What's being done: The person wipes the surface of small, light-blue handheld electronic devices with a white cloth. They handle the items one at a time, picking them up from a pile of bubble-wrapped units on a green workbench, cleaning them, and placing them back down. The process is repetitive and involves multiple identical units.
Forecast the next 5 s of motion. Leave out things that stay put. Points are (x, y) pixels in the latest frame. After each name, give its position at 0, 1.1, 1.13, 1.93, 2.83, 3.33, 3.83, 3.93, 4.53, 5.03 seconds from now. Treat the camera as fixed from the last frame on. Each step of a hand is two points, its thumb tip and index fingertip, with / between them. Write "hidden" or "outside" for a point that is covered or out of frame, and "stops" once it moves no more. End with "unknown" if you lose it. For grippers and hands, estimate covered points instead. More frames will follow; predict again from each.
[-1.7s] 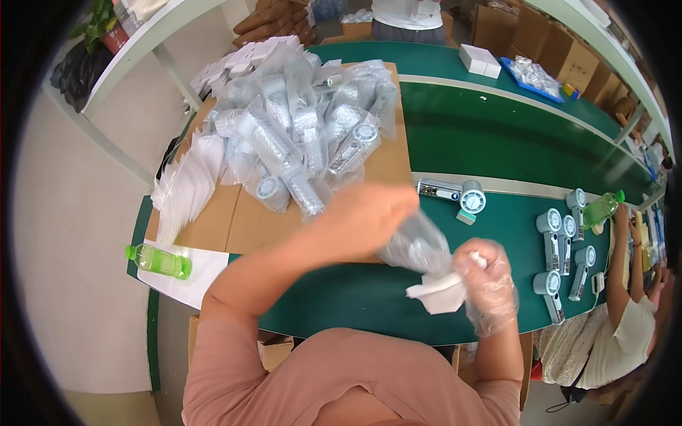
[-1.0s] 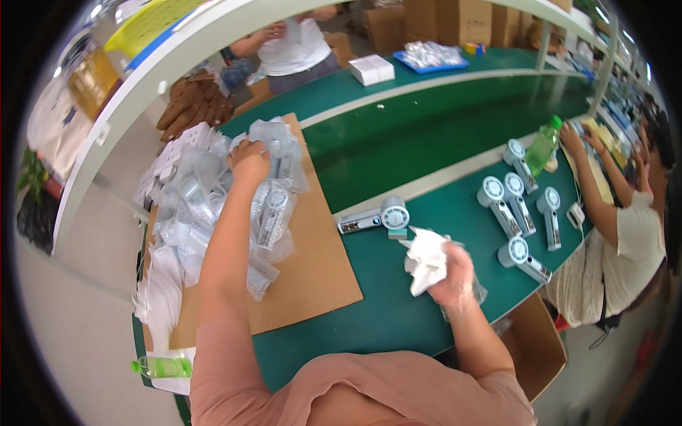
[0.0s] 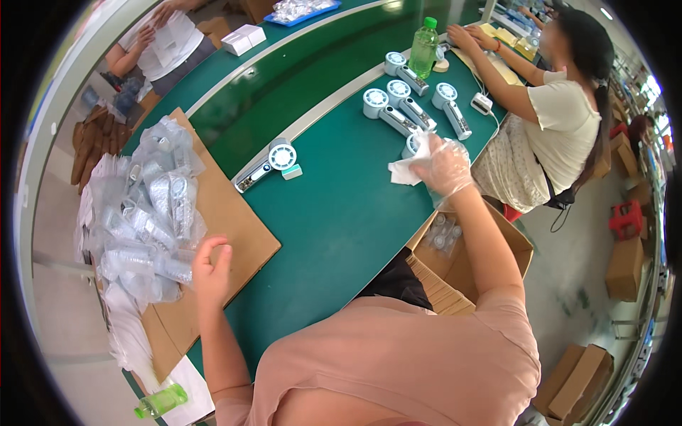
white cloth: (410, 165) (273, 178) (276, 170) (235, 253) (260, 229) (286, 236) (274, 244) (274, 243) (312, 227) (313, 250)
light-blue handheld fan: (432, 147) (272, 249) (269, 249) (247, 274) (269, 204) (277, 184) (265, 215) (276, 221) (309, 204) (280, 220)
bubble wrap bag: hidden hidden hidden hidden hidden hidden (119, 303) (125, 300) (206, 244) (214, 240)
left hand: (226, 250)/(225, 245) (266, 285)/(267, 270) (263, 288)/(261, 273) (260, 280)/(238, 270) (288, 262)/(258, 249) (154, 303)/(148, 298) (119, 314)/(119, 313) (117, 304)/(118, 303) (252, 249)/(237, 240) (252, 245)/(252, 245)
right hand: (419, 164)/(435, 137) (297, 156)/(272, 155) (299, 149)/(275, 147) (227, 245)/(227, 221) (262, 207)/(254, 208) (281, 235)/(276, 214) (269, 252)/(265, 225) (273, 248)/(270, 215) (308, 238)/(300, 213) (303, 239)/(301, 226)

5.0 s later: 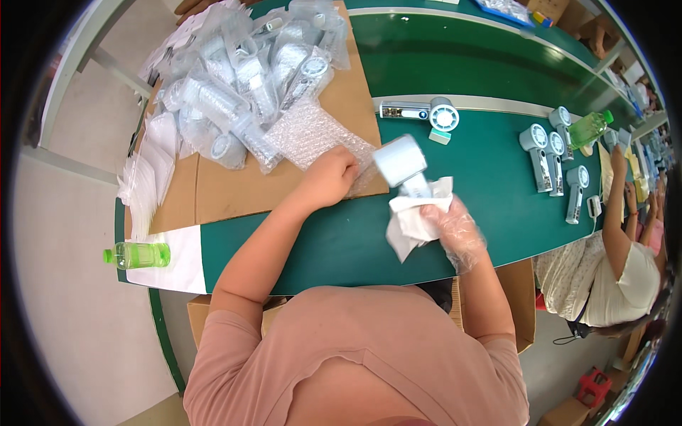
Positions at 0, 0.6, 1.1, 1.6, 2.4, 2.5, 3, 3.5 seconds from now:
white cloth: (416, 218) (388, 227) (378, 202) (408, 232) (376, 209) (375, 209) (348, 203) (343, 213)
light-blue handheld fan: (406, 170) (367, 155) (381, 141) (402, 179) (372, 172) (370, 174) (358, 164) (328, 169)
bubble wrap bag: (317, 138) (334, 116) (366, 101) (376, 150) (331, 176) (324, 176) (323, 179) (335, 171)
left hand: (353, 170)/(352, 169) (391, 175)/(386, 171) (368, 170)/(371, 162) (376, 165)/(378, 165) (345, 167)/(348, 173) (338, 165)/(340, 171) (315, 175)/(315, 181) (326, 176)/(331, 174)
right hand: (419, 204)/(417, 189) (390, 190)/(391, 191) (403, 176)/(385, 170) (428, 191)/(404, 195) (385, 211)/(378, 202) (386, 208)/(377, 196) (355, 204)/(355, 194) (354, 217)/(352, 208)

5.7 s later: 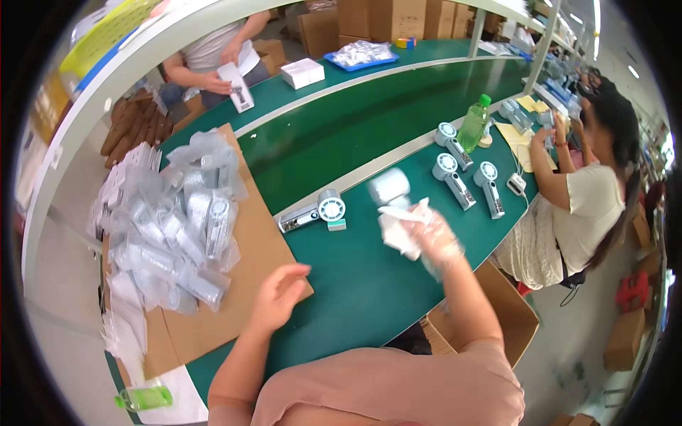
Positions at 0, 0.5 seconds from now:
white cloth: (404, 227) (349, 269)
light-blue handheld fan: (393, 195) (242, 284)
left hand: (305, 285)/(304, 268) (264, 287)/(260, 284)
right hand: (406, 217)/(405, 209) (355, 267)/(353, 254)

